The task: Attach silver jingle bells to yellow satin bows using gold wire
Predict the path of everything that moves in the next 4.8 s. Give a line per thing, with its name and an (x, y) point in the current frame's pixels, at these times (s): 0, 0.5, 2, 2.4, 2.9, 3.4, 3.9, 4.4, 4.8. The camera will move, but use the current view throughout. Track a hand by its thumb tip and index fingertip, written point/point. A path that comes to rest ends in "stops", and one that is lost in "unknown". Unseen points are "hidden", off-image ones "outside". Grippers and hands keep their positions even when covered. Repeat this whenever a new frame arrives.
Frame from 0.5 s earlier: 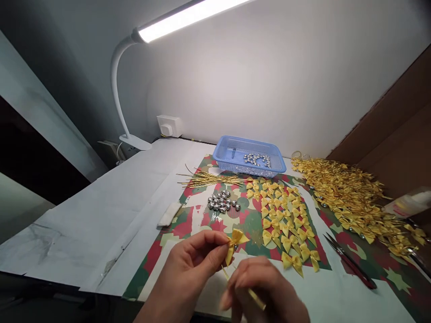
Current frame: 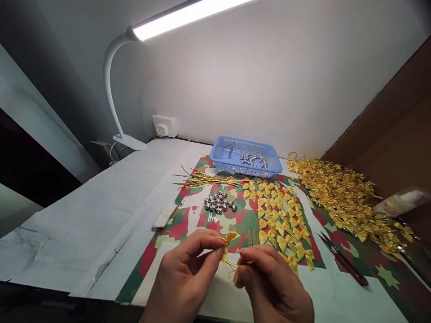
yellow satin bow: (227, 242) (230, 244) (231, 258) (230, 266) (225, 266) (232, 261) (233, 260) (231, 267) (230, 265)
gold wire: (232, 266) hidden (235, 277) (233, 287) (230, 289) (229, 276) (234, 288) (233, 296) (233, 296)
left hand: (226, 246)/(227, 247) (228, 251)/(229, 255) (221, 269)/(231, 275) (224, 270)/(228, 284) (224, 257)/(224, 278) (225, 288)/(233, 273) (225, 277)/(237, 284) (229, 275)/(231, 300) (226, 270)/(227, 296)

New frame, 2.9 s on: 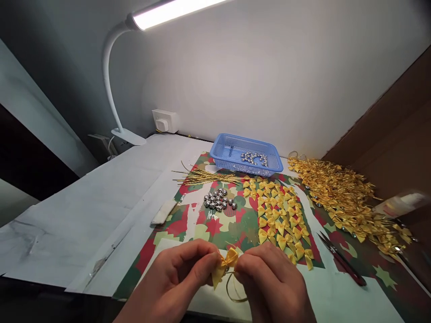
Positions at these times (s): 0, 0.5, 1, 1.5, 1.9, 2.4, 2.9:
yellow satin bow: (224, 265) (231, 259) (232, 258) (230, 265) stops
gold wire: (229, 287) (229, 274) (233, 286) (232, 294) (232, 295) (229, 290) (232, 298)
left hand: (223, 255)/(223, 276) (224, 287)/(232, 271) (224, 275)/(236, 283) (228, 273)/(230, 299) (225, 268)/(226, 294) (224, 265)/(225, 283) (229, 276)/(228, 273)
right hand: (244, 266)/(238, 278) (243, 265)/(238, 278) (242, 268)/(239, 283) (240, 276)/(231, 274) (238, 278)/(230, 281) (245, 269)/(236, 275) (243, 267)/(235, 275)

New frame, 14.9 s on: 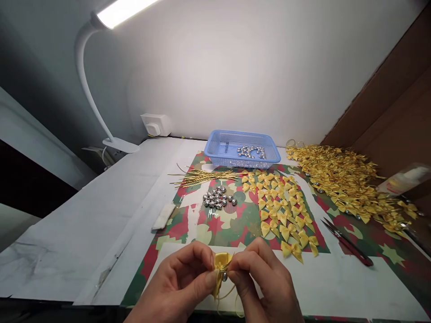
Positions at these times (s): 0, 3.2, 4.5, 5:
yellow satin bow: (220, 267) (225, 258) hidden (207, 249)
silver jingle bell: (224, 276) (230, 266) hidden (210, 254)
left hand: (225, 270)/(213, 273) (231, 261)/(222, 265) unknown
right hand: (234, 267)/(230, 280) (241, 252)/(233, 267) unknown

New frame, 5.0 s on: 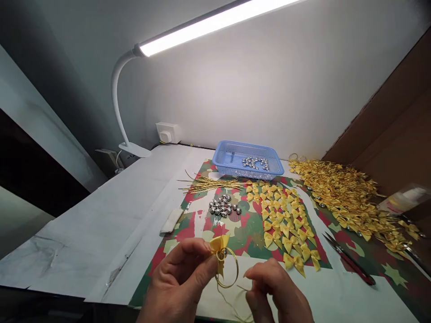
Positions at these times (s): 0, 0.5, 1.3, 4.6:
yellow satin bow: (219, 250) (211, 244) (214, 245) (233, 268)
gold wire: hidden (215, 278) (220, 254) (235, 290)
silver jingle bell: (222, 255) (216, 246) hidden (238, 271)
left hand: (220, 252)/(207, 254) (213, 250)/(202, 248) (216, 253)/(205, 252) (227, 273)/(228, 272)

